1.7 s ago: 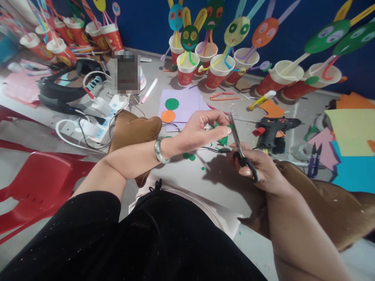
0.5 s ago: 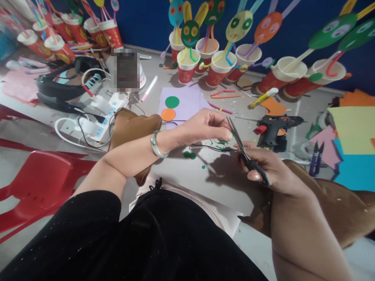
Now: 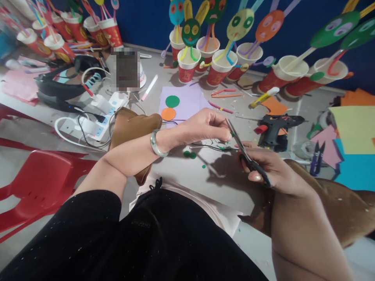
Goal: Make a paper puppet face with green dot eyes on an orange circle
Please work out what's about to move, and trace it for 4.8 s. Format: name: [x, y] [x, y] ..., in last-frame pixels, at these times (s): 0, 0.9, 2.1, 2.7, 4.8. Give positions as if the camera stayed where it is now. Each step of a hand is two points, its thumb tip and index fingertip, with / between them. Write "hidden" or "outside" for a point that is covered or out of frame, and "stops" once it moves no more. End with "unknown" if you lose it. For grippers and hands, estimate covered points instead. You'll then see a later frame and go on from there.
black-handled scissors: [245, 155] [300, 130] [283, 125] [277, 129] [277, 127]
tiny green paper dot: [231, 134] [232, 131] [203, 163] [203, 163] hidden
left hand: [231, 138]/[225, 139] [234, 131]/[226, 136] [205, 142]/[203, 148] [190, 157]/[193, 158] [205, 183]/[202, 156]
right hand: [247, 178]/[252, 171] [315, 157]/[274, 159] [275, 136]/[250, 142] [268, 136]/[247, 141] [259, 118]/[262, 128]

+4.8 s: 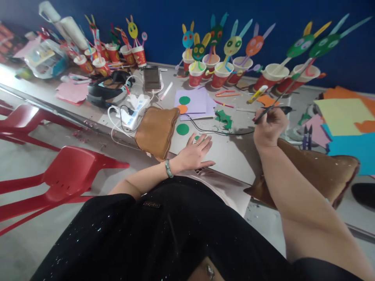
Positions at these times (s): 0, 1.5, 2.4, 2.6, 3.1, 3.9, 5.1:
black-handled scissors: [268, 111] [204, 107] stops
squarish green paper piece: [221, 115] [220, 114] [243, 103] [240, 107] [232, 113] [225, 113] [232, 114]
right hand: [255, 106]/[259, 116] [219, 118]/[233, 118] [242, 109]/[245, 112] [244, 112]/[244, 112] [239, 115]/[242, 119] [224, 118]/[225, 121] [237, 123]/[237, 124]

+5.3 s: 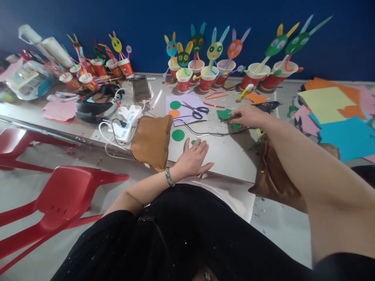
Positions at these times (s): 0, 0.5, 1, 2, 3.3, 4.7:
jagged green paper scraps: [236, 126] [231, 129] [218, 127] [222, 128] [246, 131] [260, 140]
right hand: [230, 121]/[232, 123] [225, 122]/[226, 123] [218, 127]/[217, 127] [222, 130]/[221, 131] [224, 124]/[233, 129] [252, 137]/[255, 140]

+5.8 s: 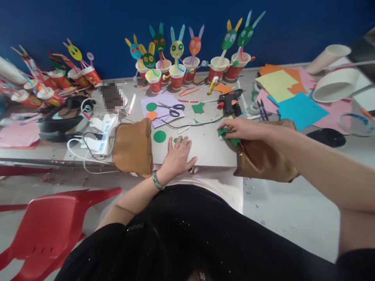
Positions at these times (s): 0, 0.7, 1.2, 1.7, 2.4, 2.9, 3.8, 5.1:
jagged green paper scraps: [229, 135] [229, 138] [236, 123] [226, 138] [232, 138] [230, 137] [217, 123] [202, 125]
right hand: [225, 136]/[219, 131] [226, 138]/[226, 137] [229, 122]/[232, 126] [222, 135]/[223, 137] [226, 133]/[229, 138] [225, 134]/[230, 136] [211, 121]/[211, 124] [194, 120]/[195, 123]

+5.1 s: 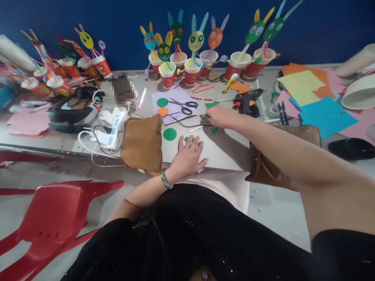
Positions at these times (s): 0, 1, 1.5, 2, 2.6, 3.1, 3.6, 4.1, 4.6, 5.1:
jagged green paper scraps: [213, 125] hidden hidden outside [274, 174] [266, 165] [279, 208] hidden hidden hidden
tiny green paper dot: hidden hidden hidden hidden [198, 145] [198, 145] [198, 145] [198, 145] [198, 145] [192, 151]
tiny green paper dot: hidden hidden hidden hidden hidden hidden [214, 158] [214, 158] [206, 152] [198, 146]
small green paper circle: hidden hidden hidden hidden [192, 140] [192, 140] [192, 140] [192, 140] [192, 140] [184, 140]
left hand: [207, 158]/[202, 142] [202, 155]/[199, 141] [201, 154]/[198, 140] [201, 154]/[198, 140] [265, 186]/[252, 163] [244, 157]/[244, 164] [250, 186]/[257, 185] [204, 174]/[198, 177] [197, 167]/[192, 144] [194, 167]/[186, 145]

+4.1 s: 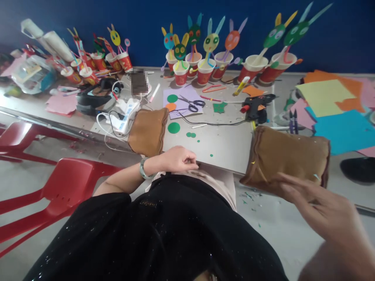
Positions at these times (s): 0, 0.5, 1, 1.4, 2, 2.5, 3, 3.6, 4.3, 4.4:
tiny green paper dot: [198, 141] [198, 141] [193, 146] [191, 145] hidden hidden hidden hidden hidden hidden
tiny green paper dot: [212, 155] [205, 148] [199, 142] [199, 141] [193, 140] [190, 139] hidden hidden hidden hidden
small green paper circle: [193, 135] [193, 135] [186, 134] [185, 133] [182, 138] hidden hidden [181, 131] stops
short white stick: [199, 126] [199, 126] [199, 126] [199, 126] [199, 126] [199, 126] [199, 126] [199, 125] [264, 115] [287, 114]
left hand: [198, 167]/[192, 169] [195, 161]/[194, 140] [192, 161]/[188, 140] [188, 163]/[186, 139] [187, 162]/[184, 137] [187, 169]/[186, 142] [190, 169]/[190, 141] [191, 168]/[187, 140] [183, 138]/[183, 125] [180, 121]/[180, 112]
right hand: [281, 189]/[272, 176] [208, 174]/[210, 159] [188, 165]/[192, 147] [194, 166]/[195, 146] [188, 164]/[190, 145] [183, 165]/[185, 146] [195, 150]/[193, 139] [200, 126]/[197, 130] [259, 109]/[262, 115] [275, 106]/[282, 115]

